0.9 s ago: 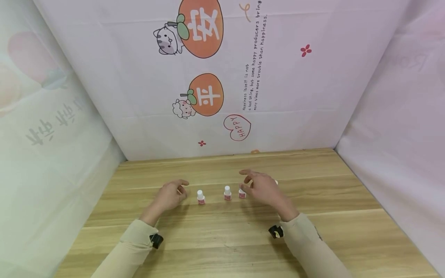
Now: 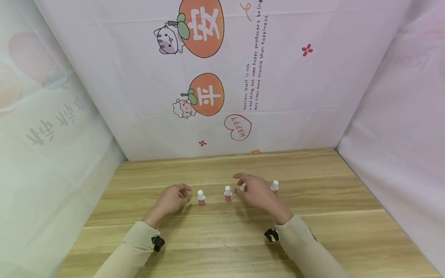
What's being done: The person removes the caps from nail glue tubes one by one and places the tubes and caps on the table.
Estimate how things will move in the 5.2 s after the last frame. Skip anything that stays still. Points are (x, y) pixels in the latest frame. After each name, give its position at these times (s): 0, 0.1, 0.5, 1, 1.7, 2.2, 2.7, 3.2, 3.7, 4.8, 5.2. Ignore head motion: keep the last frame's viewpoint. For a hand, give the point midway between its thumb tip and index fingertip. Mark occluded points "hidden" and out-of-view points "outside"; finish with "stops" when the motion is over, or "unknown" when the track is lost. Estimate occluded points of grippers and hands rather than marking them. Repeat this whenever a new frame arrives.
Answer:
left hand: (195, 195) (195, 195) (196, 196) (197, 199) (200, 201) (202, 202) stops
right hand: (238, 184) (237, 185) (235, 187) (230, 191) (226, 194) (223, 196) (220, 197) (218, 198) (216, 196) (208, 195) (206, 195)

